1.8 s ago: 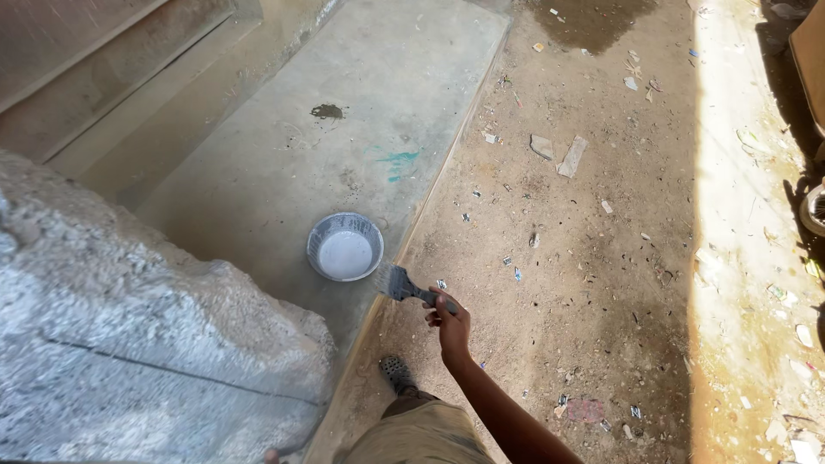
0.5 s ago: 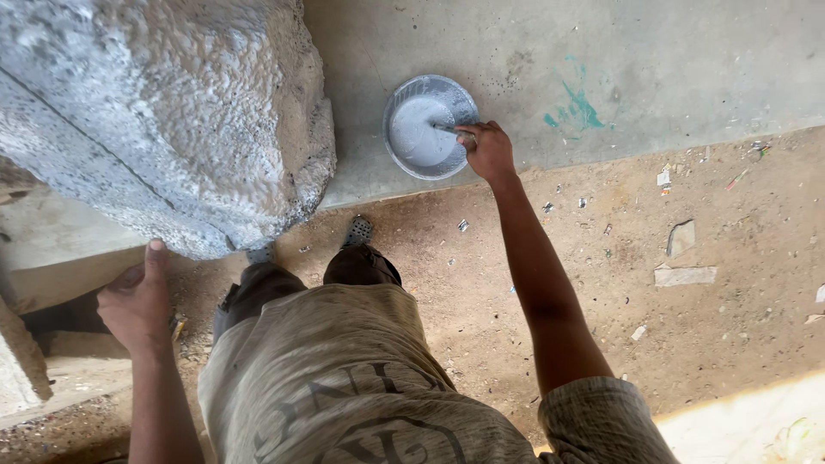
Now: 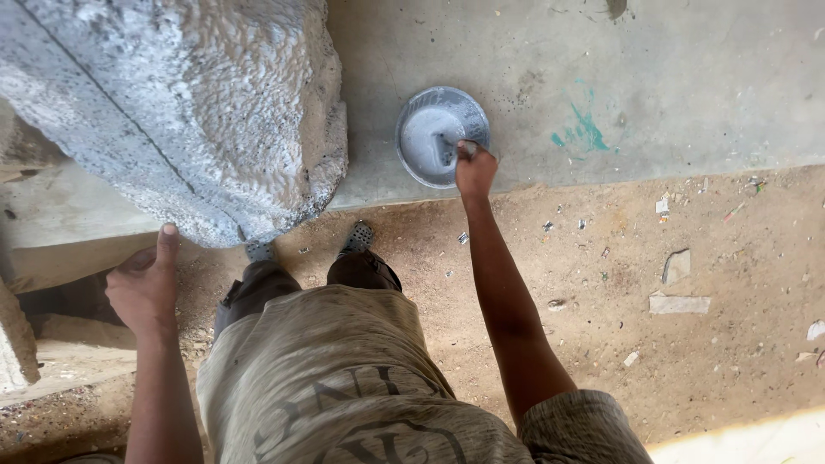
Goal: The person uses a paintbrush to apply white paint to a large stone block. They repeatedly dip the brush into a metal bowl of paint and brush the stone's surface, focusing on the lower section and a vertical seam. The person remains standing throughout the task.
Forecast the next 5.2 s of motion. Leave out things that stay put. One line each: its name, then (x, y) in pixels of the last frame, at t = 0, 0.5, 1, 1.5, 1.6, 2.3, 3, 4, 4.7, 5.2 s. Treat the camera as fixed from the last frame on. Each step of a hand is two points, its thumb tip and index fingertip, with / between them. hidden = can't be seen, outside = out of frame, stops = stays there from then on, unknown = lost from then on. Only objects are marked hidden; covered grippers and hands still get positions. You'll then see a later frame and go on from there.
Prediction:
flat paintbrush with grey handle: (455, 150) (450, 143) (449, 144) (446, 151) (455, 125) (492, 163) (511, 192) (461, 206) (499, 203) (391, 188)
left hand: (173, 233)/(158, 251) (173, 231)/(157, 252) (175, 230)/(161, 253) (175, 237)/(172, 255) (174, 237)/(173, 256) (171, 233)/(166, 248) (171, 235)/(176, 247) (172, 228)/(176, 248) (182, 229)/(172, 240) (174, 224)/(169, 219)
right hand: (456, 140)/(459, 142) (451, 149)/(449, 136) (452, 149)/(446, 139) (456, 162)/(446, 155) (460, 140)/(453, 129) (518, 161)/(507, 162) (542, 206)/(531, 202) (468, 239)/(465, 221) (535, 250)/(523, 226) (458, 295)/(460, 239)

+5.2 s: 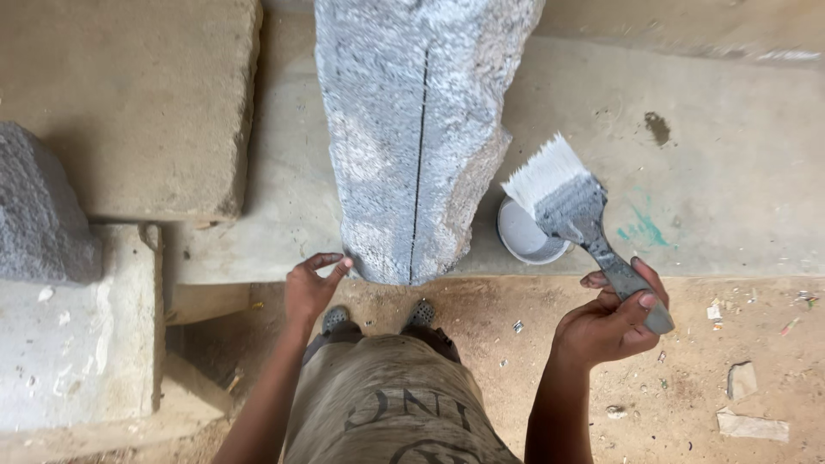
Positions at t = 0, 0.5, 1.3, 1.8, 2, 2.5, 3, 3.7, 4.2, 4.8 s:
flat paintbrush with grey handle: (586, 229) (459, 125) (432, 169) (427, 212) (424, 227) (419, 264) (416, 291) (522, 327) (577, 245) (547, 236)
left hand: (351, 264)/(337, 263) (326, 278)/(320, 275) (300, 280)/(296, 278) (302, 282)/(297, 280) (303, 282)/(298, 281) (305, 281)/(301, 279) (309, 283)/(303, 282) (251, 246)/(296, 241) (271, 305)/(276, 311) (236, 367)/(248, 372)
right hand: (653, 298)/(638, 266) (485, 175)/(499, 146) (451, 200)/(455, 185) (440, 238)/(444, 225) (437, 251)/(441, 238) (430, 288)/(434, 276) (425, 313)/(429, 303) (558, 363)/(549, 347) (598, 251)/(593, 247) (571, 231)/(561, 233)

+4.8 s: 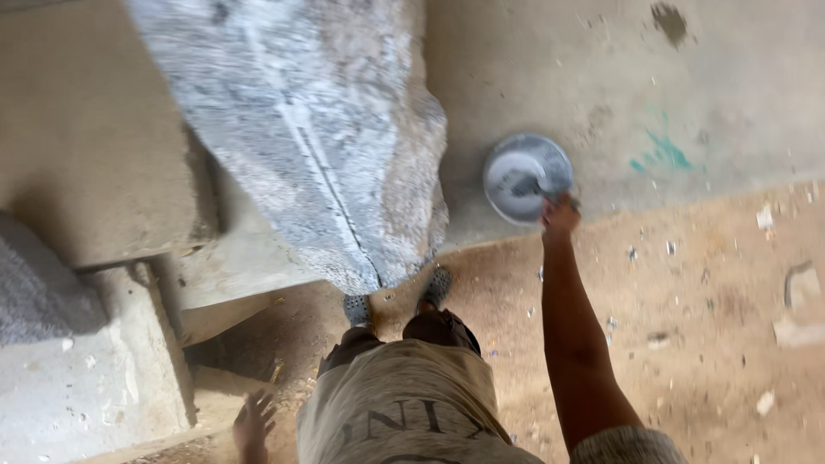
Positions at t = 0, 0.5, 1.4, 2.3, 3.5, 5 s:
flat paintbrush with grey handle: (543, 192) (541, 179) (627, 162) (306, 203) (294, 217) (326, 256)
left hand: (245, 387)/(262, 384) (261, 364)/(274, 361) (266, 334)/(283, 330) (235, 350)/(259, 348) (329, 278)/(316, 278) (340, 277)/(322, 288)
right hand: (568, 182)/(557, 186) (561, 177)/(555, 176) (699, 214)/(664, 197) (320, 212)/(334, 190) (312, 232)/(315, 222) (335, 266)/(339, 263)

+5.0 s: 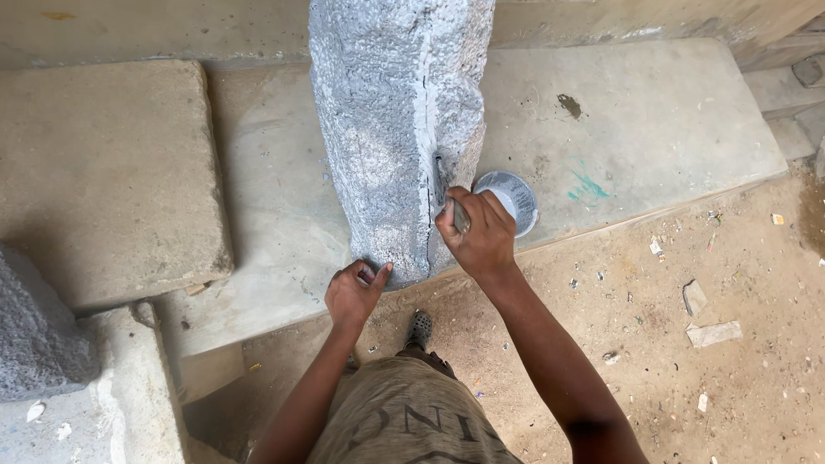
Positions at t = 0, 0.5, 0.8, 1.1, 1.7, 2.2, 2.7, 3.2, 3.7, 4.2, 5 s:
flat paintbrush with grey handle: (445, 193) (447, 213) (450, 224) (443, 246) (443, 269) (439, 277) (457, 284) (447, 279) (442, 287) (437, 291) (503, 289)
right hand: (451, 201)/(456, 196) (450, 221)/(455, 218) (453, 234)/(457, 230) (447, 258)/(453, 251) (448, 284)/(452, 275) (448, 297)/(450, 292) (476, 298)/(472, 290) (452, 299)/(454, 288) (449, 304)/(451, 294) (453, 319)/(454, 311) (519, 297)/(516, 294)

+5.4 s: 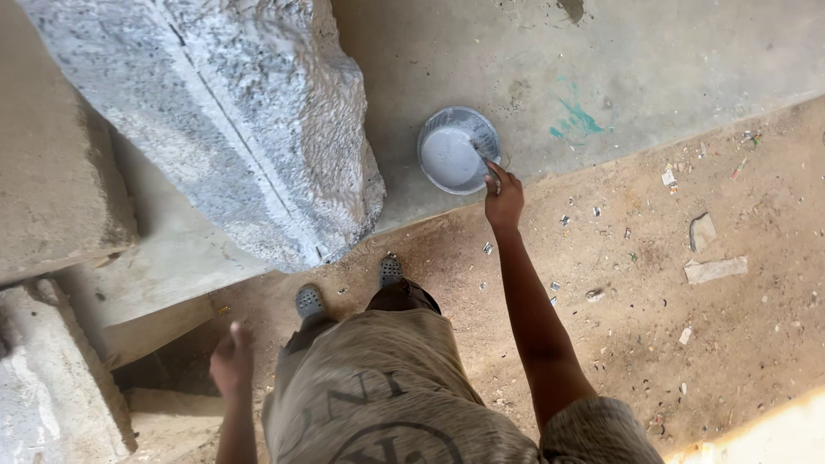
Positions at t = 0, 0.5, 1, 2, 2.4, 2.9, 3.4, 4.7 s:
flat paintbrush with grey handle: (485, 161) (491, 166) (523, 198) (211, 95) (244, 125) (248, 100) (281, 157) (338, 278)
left hand: (236, 322)/(250, 337) (249, 419)/(273, 420) (227, 331)/(249, 335) (167, 344)/(195, 347) (166, 342)/(196, 345) (164, 342)/(193, 345) (170, 340)/(197, 343) (168, 337)/(190, 347)
right hand: (483, 175)/(488, 161) (507, 163)/(501, 163) (558, 216)/(542, 210) (175, 121)/(187, 113) (216, 141)/(220, 137) (223, 129)/(232, 122) (260, 184)/(261, 178) (344, 302)/(349, 293)

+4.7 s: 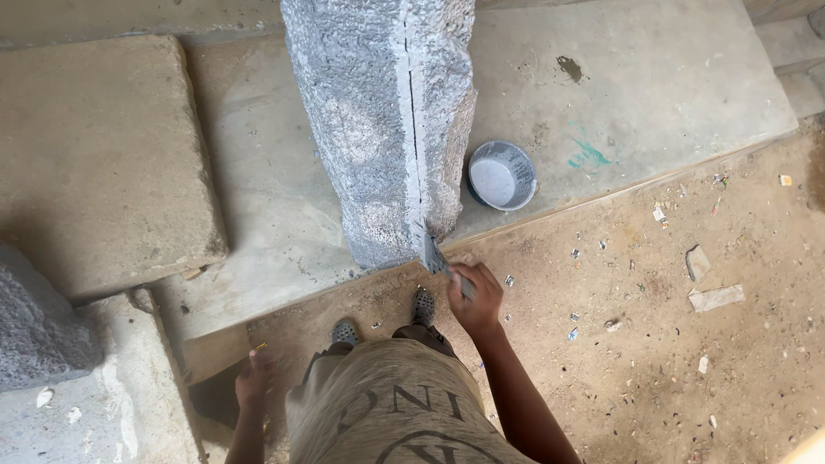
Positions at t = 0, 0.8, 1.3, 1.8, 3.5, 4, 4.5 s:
flat paintbrush with grey handle: (440, 262) (533, 215) (511, 202) hidden hidden hidden hidden
left hand: (255, 342)/(269, 356) (250, 365)/(270, 369) (317, 412)/(331, 406) (396, 459)/(404, 442) outside outside outside
right hand: (456, 274)/(457, 268) (560, 232)/(553, 225) (526, 219)/(537, 225) (437, 275)/(436, 260) outside outside outside

